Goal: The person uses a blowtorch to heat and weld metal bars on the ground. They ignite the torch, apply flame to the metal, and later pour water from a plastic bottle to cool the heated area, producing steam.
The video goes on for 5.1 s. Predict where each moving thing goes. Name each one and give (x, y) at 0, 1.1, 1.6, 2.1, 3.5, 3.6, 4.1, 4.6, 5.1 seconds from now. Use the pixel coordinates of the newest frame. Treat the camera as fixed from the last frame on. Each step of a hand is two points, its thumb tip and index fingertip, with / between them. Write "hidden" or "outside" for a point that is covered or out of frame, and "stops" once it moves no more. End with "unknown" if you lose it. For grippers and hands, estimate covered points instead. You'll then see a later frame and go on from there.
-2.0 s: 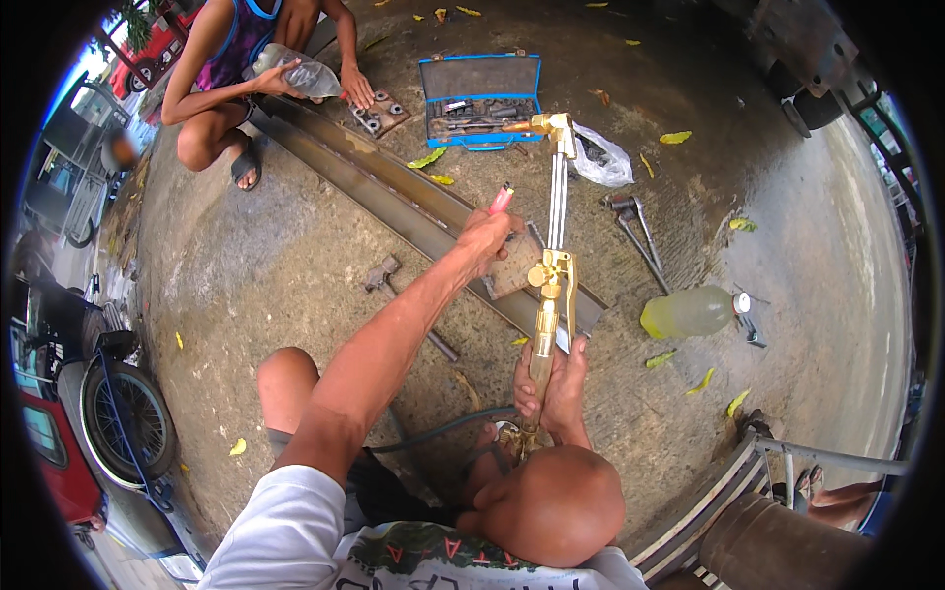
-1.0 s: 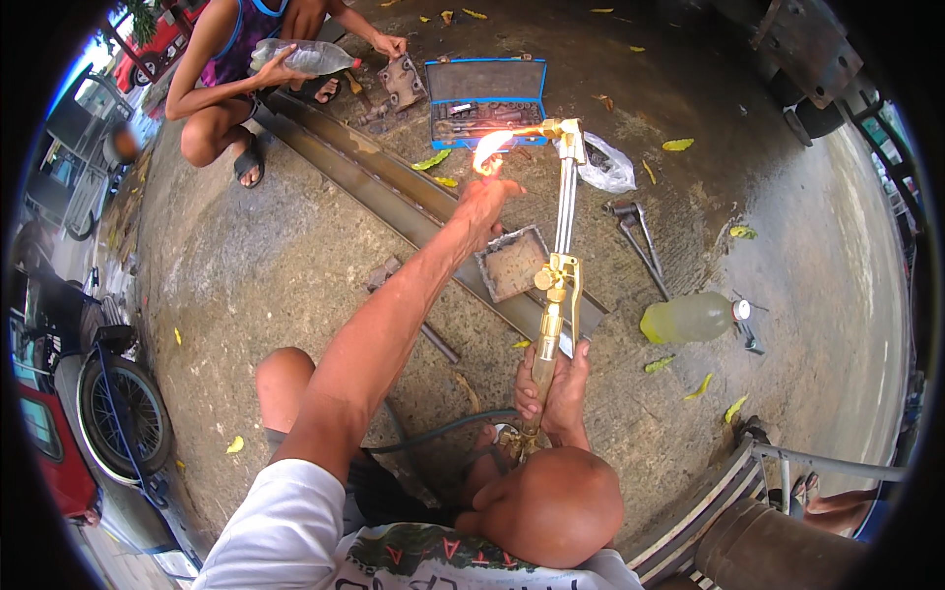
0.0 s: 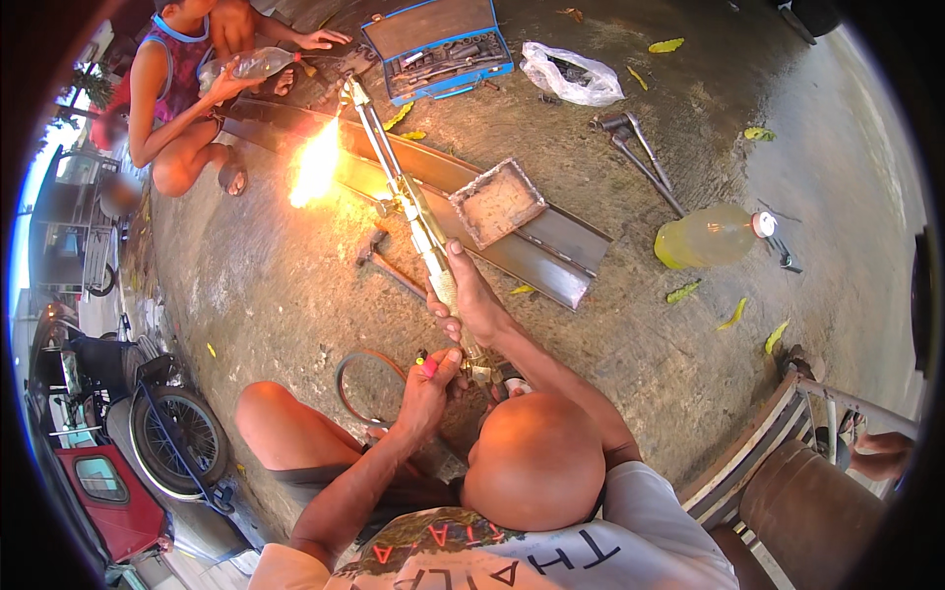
brass cutting torch: (421, 230) (656, 243) (614, 261) (598, 264) (564, 284) stops
pink lighter: (428, 364) (650, 210) (585, 249) (570, 249) (527, 262) (516, 283) (540, 390) stops
left hand: (452, 351)/(468, 359) (651, 212)/(632, 216) (599, 239)/(587, 266) (581, 241)/(574, 262) (543, 254)/(545, 284) (531, 277)/(532, 302) (555, 401)/(564, 407) (558, 408)/(554, 420) (560, 399)/(551, 423)
right hand: (457, 238)/(431, 291) (679, 296)/(616, 305) (653, 319)/(599, 342) (631, 309)/(583, 335) (593, 306)/(558, 342) stops

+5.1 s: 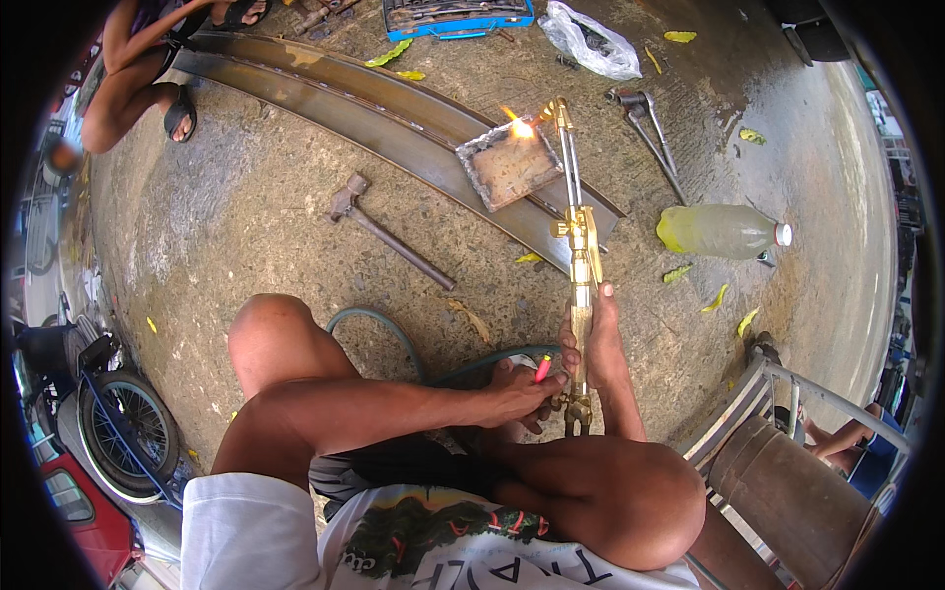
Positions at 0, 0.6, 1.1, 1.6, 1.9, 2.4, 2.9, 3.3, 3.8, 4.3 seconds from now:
pink lighter: (542, 369) (542, 372) (511, 261) (538, 230) stops
left hand: (566, 376)/(553, 400) (563, 384)/(557, 397) (535, 242)/(546, 267) (566, 222)/(562, 245) (567, 220)/(561, 244) (563, 221)/(561, 242) stops

